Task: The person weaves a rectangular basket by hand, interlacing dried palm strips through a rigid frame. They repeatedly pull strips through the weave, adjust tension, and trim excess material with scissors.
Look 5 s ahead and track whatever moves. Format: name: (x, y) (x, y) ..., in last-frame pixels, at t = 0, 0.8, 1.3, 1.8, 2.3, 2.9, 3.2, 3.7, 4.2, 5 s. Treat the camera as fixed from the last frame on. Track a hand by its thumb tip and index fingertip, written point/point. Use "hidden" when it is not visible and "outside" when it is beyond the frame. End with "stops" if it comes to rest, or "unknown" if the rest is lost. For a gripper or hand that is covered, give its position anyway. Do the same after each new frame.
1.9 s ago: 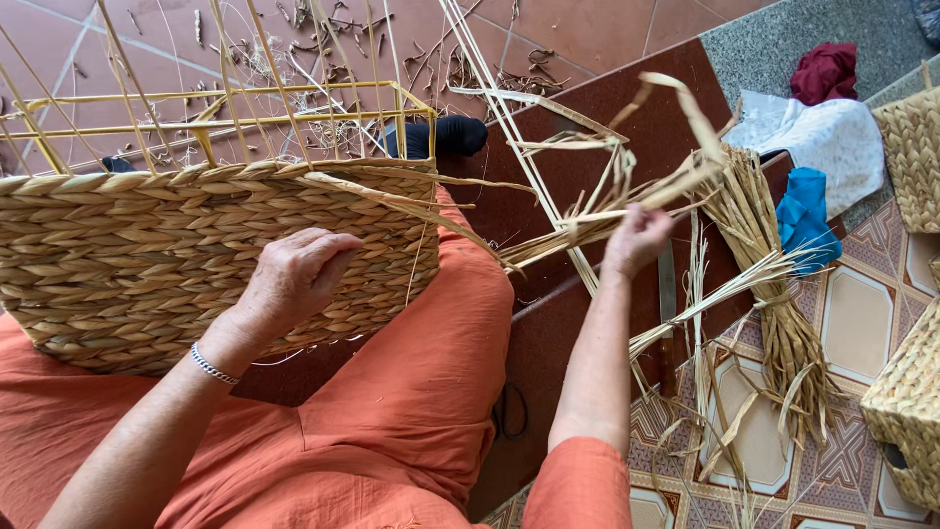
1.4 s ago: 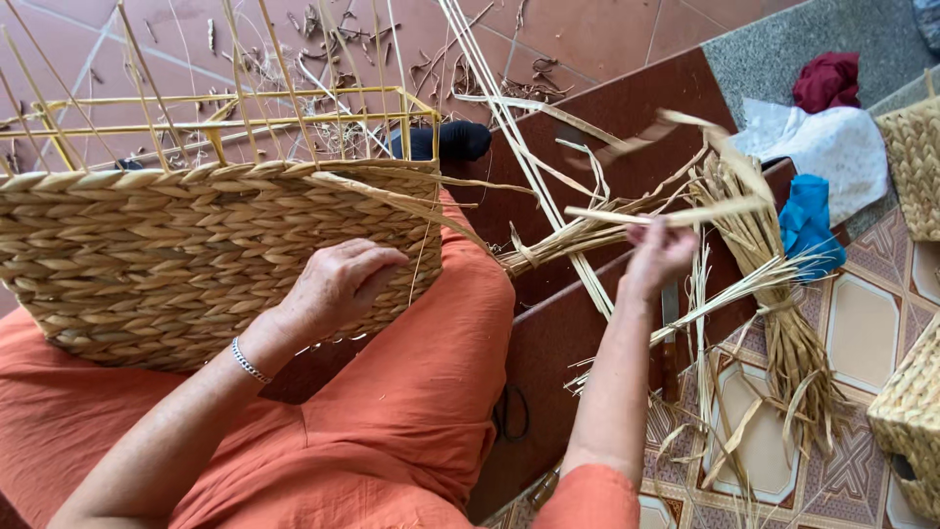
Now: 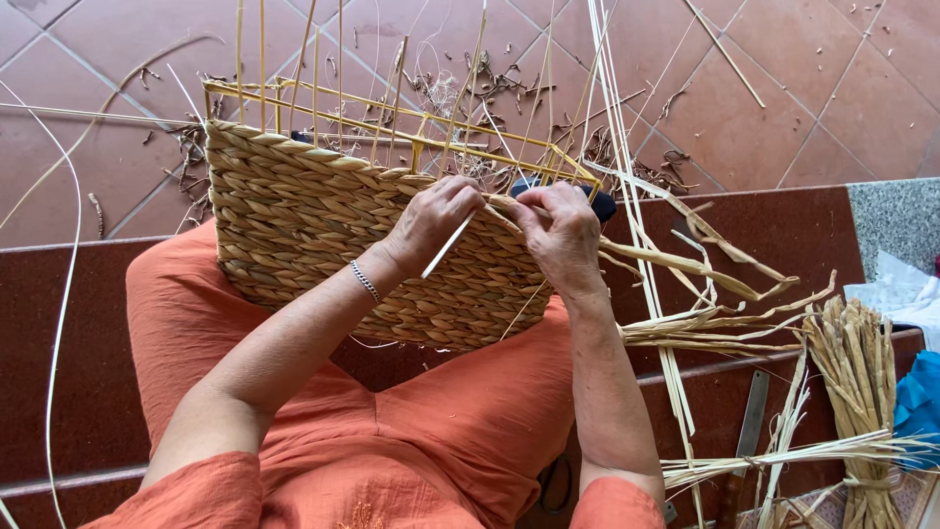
long dried palm strip: (646, 256) (650, 242) (641, 262) (577, 299) (622, 257) (608, 258) (595, 251) (664, 246) (624, 297) (640, 239)
left hand: (477, 207)/(476, 200) (485, 173)/(490, 142) (496, 197)/(514, 189) (524, 209)/(511, 198) (496, 207)/(497, 201) (512, 198)/(514, 186) (520, 197)/(525, 195) (512, 220)/(518, 211) (522, 219)/(534, 194) (515, 203)/(513, 196)
right hand: (512, 206)/(520, 202) (505, 222)/(524, 213) (539, 225)/(538, 206) (550, 209)/(547, 210) (520, 204)/(541, 211) (537, 259)/(554, 242) (531, 257)/(545, 236) (553, 203)/(552, 187) (571, 218)/(576, 221) (531, 203)/(550, 209)

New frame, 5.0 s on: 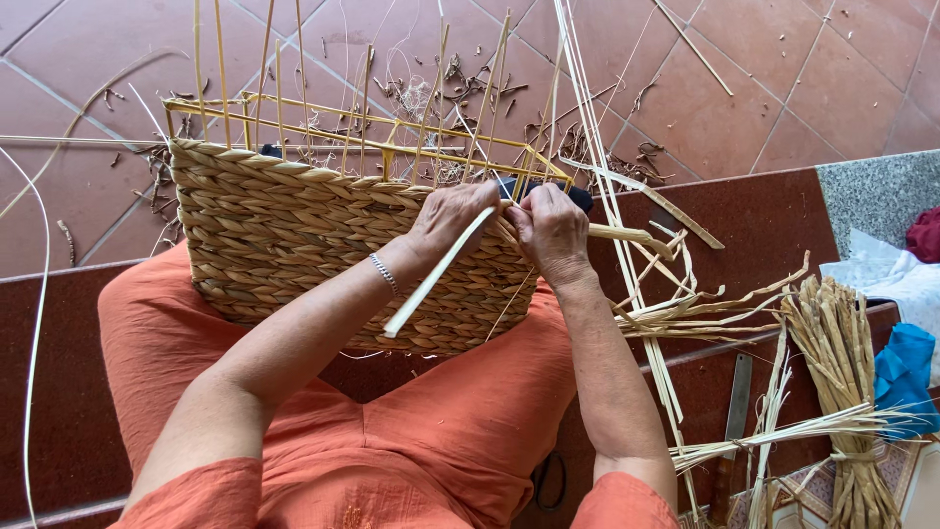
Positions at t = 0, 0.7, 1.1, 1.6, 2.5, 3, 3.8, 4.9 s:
long dried palm strip: (617, 234) (596, 245) (615, 264) (627, 255) (566, 272) (588, 258) (570, 248) (642, 253)
left hand: (493, 205)/(491, 198) (506, 201)/(504, 194) (501, 218)/(525, 199) (532, 232)/(518, 216) (512, 209)/(510, 205) (518, 198)/(524, 154) (528, 208)/(539, 201) (526, 221)/(530, 214)
right hand: (509, 204)/(528, 209) (520, 251)/(539, 232) (529, 243)/(535, 221) (543, 212)/(552, 203) (527, 209)/(554, 221) (606, 246)/(619, 259) (571, 264)/(574, 253) (544, 212)/(567, 213)

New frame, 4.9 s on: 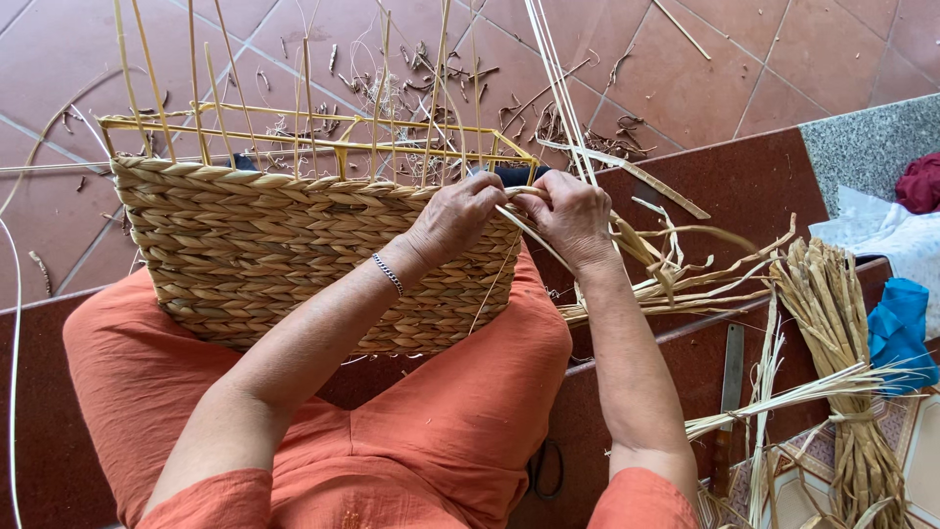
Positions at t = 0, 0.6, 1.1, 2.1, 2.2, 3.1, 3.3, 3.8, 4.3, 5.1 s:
long dried palm strip: (617, 228) (570, 218) (583, 225) (608, 219) (622, 216) (629, 201) (611, 218) (632, 171) (627, 148) (483, 125)
left hand: (496, 206)/(499, 198) (501, 179)/(498, 162) (497, 182)/(503, 166) (507, 225)/(519, 209) (510, 227)/(515, 214) (517, 179)/(511, 175) (517, 185)/(508, 182) (518, 175)/(506, 163) (512, 205)/(509, 188) (402, 273)/(419, 259)
right hand: (514, 196)/(539, 194) (599, 229)/(615, 249) (687, 229)/(703, 233) (661, 278)/(668, 271) (710, 288)/(717, 282) (551, 173)/(557, 177) (535, 174)/(536, 176) (539, 186)/(546, 173) (527, 176)/(512, 165) (560, 185)/(556, 172)

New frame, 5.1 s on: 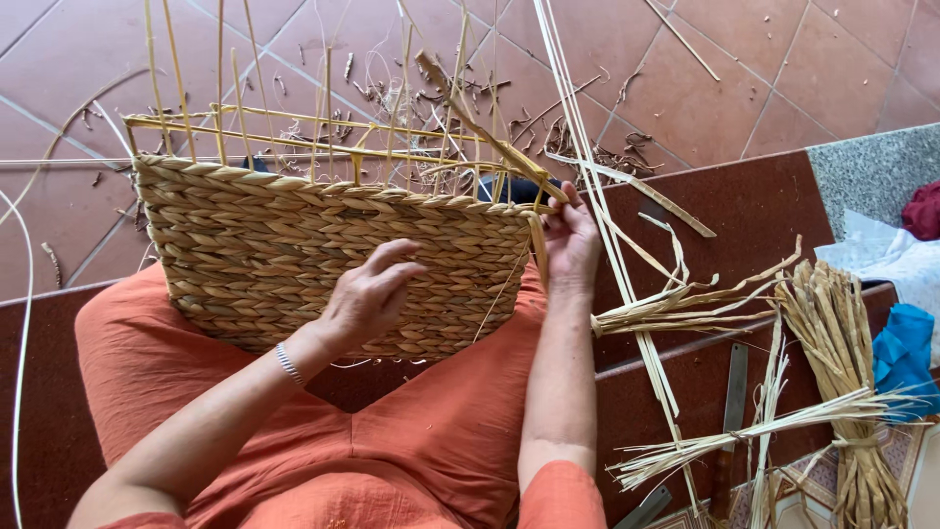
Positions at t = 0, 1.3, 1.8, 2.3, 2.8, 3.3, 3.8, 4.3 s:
long dried palm strip: (492, 140) (451, 291) (385, 235) (370, 220) (428, 298) (488, 309) (479, 318) (503, 319)
left hand: (406, 282)/(423, 269) (527, 208)/(545, 185) (518, 201)/(523, 194) (513, 196)/(518, 189) (516, 225)/(523, 217) (520, 214)/(534, 187) (538, 193)/(534, 191) (521, 220)/(526, 216)
right hand: (566, 201)/(562, 189) (509, 230)/(512, 226) (538, 244)/(546, 246) (549, 197)/(553, 196) (557, 197)/(558, 198) (566, 191)/(538, 190) (555, 185)/(545, 192) (549, 215)/(548, 219)

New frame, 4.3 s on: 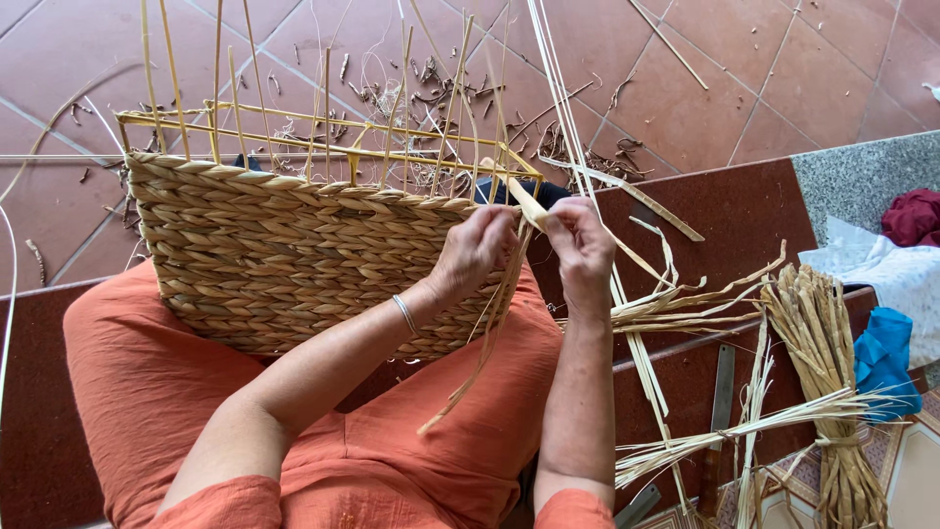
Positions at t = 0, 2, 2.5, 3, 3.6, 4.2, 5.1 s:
woven rectangular basket with yellow frame: (326, 247) hidden hidden (329, 231) (301, 203) (309, 207) (335, 229)
black metal scissors: hidden (529, 484) (526, 463) (594, 419) (156, 246) (157, 252) (527, 389)
long dried palm strip: (492, 323) (470, 310) stops
right hand: (539, 219)/(538, 223) (617, 460)/(620, 452) (517, 476)/(536, 461) (582, 426)/(605, 396) (219, 236)/(202, 227) (208, 237)/(208, 238) (527, 390)/(550, 365)

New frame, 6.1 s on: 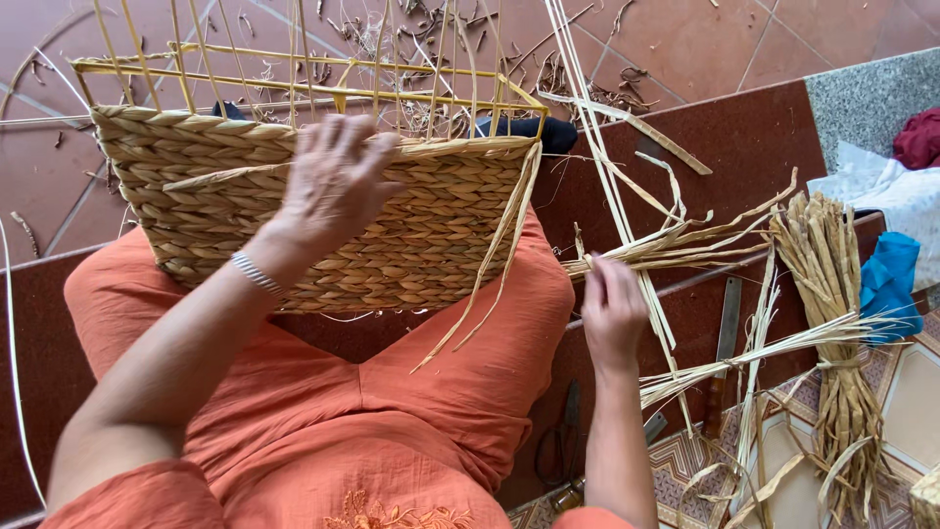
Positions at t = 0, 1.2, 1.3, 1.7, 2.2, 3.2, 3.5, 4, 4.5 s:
woven rectangular basket with yellow frame: (320, 198) (321, 186) (323, 186) (327, 189) (326, 190) (354, 204) (348, 203) (341, 200) (338, 197)
long dried palm strip: (492, 264) (398, 46) (395, 46) (395, 158) (448, 220) (452, 226) stops
flat tapered dried palm strip: hidden hidden hidden hidden hidden (685, 254) (683, 256) (717, 263) (742, 244)
left hand: (393, 186)/(386, 138) (461, 165)/(456, 150) (488, 146)/(488, 135) (505, 140)/(504, 141) (436, 138)/(450, 111) (356, 145)/(354, 143) (357, 145)/(350, 147) (364, 143)/(356, 146) (368, 139)/(377, 121)
right hand: (588, 271)/(591, 261) (528, 130)/(530, 121) (529, 130)/(529, 122) (528, 126)/(527, 113) (509, 138)/(509, 127) (629, 236)/(630, 239) (619, 250)/(621, 266) (710, 267)/(709, 272) (823, 287)/(834, 290)

